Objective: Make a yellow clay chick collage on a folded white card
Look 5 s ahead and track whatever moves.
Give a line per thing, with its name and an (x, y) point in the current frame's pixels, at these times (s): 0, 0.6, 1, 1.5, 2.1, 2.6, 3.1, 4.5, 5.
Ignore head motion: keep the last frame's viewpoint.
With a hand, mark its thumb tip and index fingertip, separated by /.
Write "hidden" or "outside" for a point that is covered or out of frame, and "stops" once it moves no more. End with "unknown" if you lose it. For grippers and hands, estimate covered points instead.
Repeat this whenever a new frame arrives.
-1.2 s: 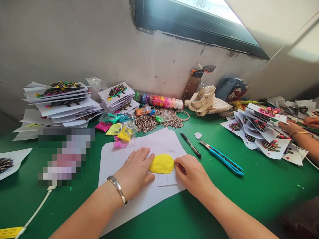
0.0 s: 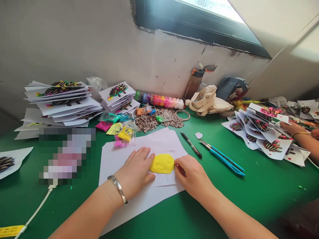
right hand: (179, 165)/(176, 169) (180, 166)/(177, 167) (183, 169)/(176, 172) (180, 167)/(173, 171) (181, 167)/(173, 169) (182, 164)/(173, 167) (178, 172)/(171, 175) (173, 173)/(168, 177) (170, 174)/(166, 178)

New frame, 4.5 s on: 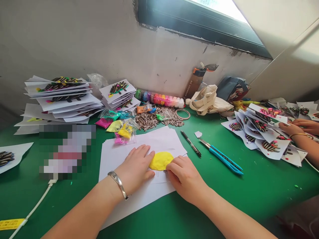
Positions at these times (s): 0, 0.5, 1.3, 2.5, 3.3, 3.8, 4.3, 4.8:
striped sunflower seed: hidden hidden hidden hidden hidden (169, 149) (167, 141) (167, 141)
left hand: (152, 171)/(157, 156) (152, 171)/(157, 159) (152, 172)/(156, 157) (152, 177)/(155, 155) (151, 178)/(156, 155) (153, 179)/(156, 156) stops
right hand: (172, 171)/(168, 175) (169, 172)/(165, 176) (163, 172)/(158, 175) (157, 171)/(152, 174) (156, 170)/(149, 173) (175, 150)/(170, 151) (172, 146)/(167, 141) (157, 189)/(151, 168)

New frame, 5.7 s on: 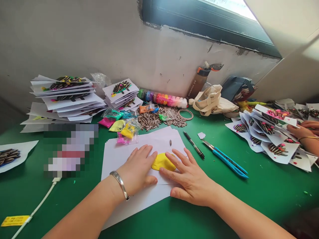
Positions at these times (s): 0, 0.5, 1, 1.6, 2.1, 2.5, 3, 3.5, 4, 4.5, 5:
right hand: (171, 194)/(160, 170) (175, 195)/(165, 169) (179, 197)/(168, 172) (179, 200)/(168, 172) (178, 204)/(166, 172) (160, 186)/(152, 161) (157, 179)/(152, 157) (158, 175)/(153, 155) (161, 169)/(157, 156) (160, 188)/(152, 165) (160, 193)/(150, 168)

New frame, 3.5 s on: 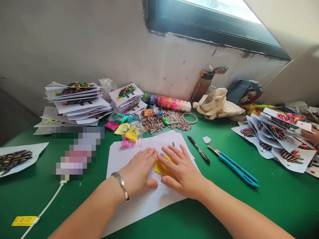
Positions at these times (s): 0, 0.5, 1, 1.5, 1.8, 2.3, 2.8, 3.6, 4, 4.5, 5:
right hand: (162, 179)/(157, 159) (165, 173)/(161, 160) (165, 194)/(156, 170) (165, 199)/(154, 172) (165, 196)/(155, 170) unknown

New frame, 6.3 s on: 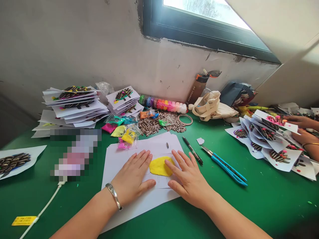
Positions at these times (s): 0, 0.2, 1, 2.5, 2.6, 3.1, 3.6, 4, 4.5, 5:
right hand: (170, 182)/(165, 163) (169, 181)/(165, 162) (168, 178)/(169, 155) unknown

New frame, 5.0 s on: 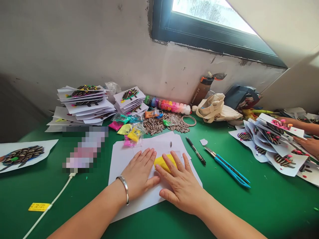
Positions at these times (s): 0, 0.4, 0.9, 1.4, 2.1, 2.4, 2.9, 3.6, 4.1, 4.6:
plastic bag of yellow clay: (135, 135) (135, 135) (135, 135) (135, 135) (139, 129) stops
plastic bag of pink clay: (129, 143) (129, 143) (129, 143) (129, 143) (129, 143) (128, 143) (143, 129) (156, 153) (160, 160) (161, 164)
left hand: (160, 177)/(157, 154) (159, 177)/(158, 152) (158, 177)/(157, 152) (158, 177)/(157, 154) (158, 179)/(157, 156) (159, 178)/(161, 157) (153, 169)/(159, 157) (142, 148)/(144, 145) (160, 151)/(159, 157) (162, 155)/(160, 159)

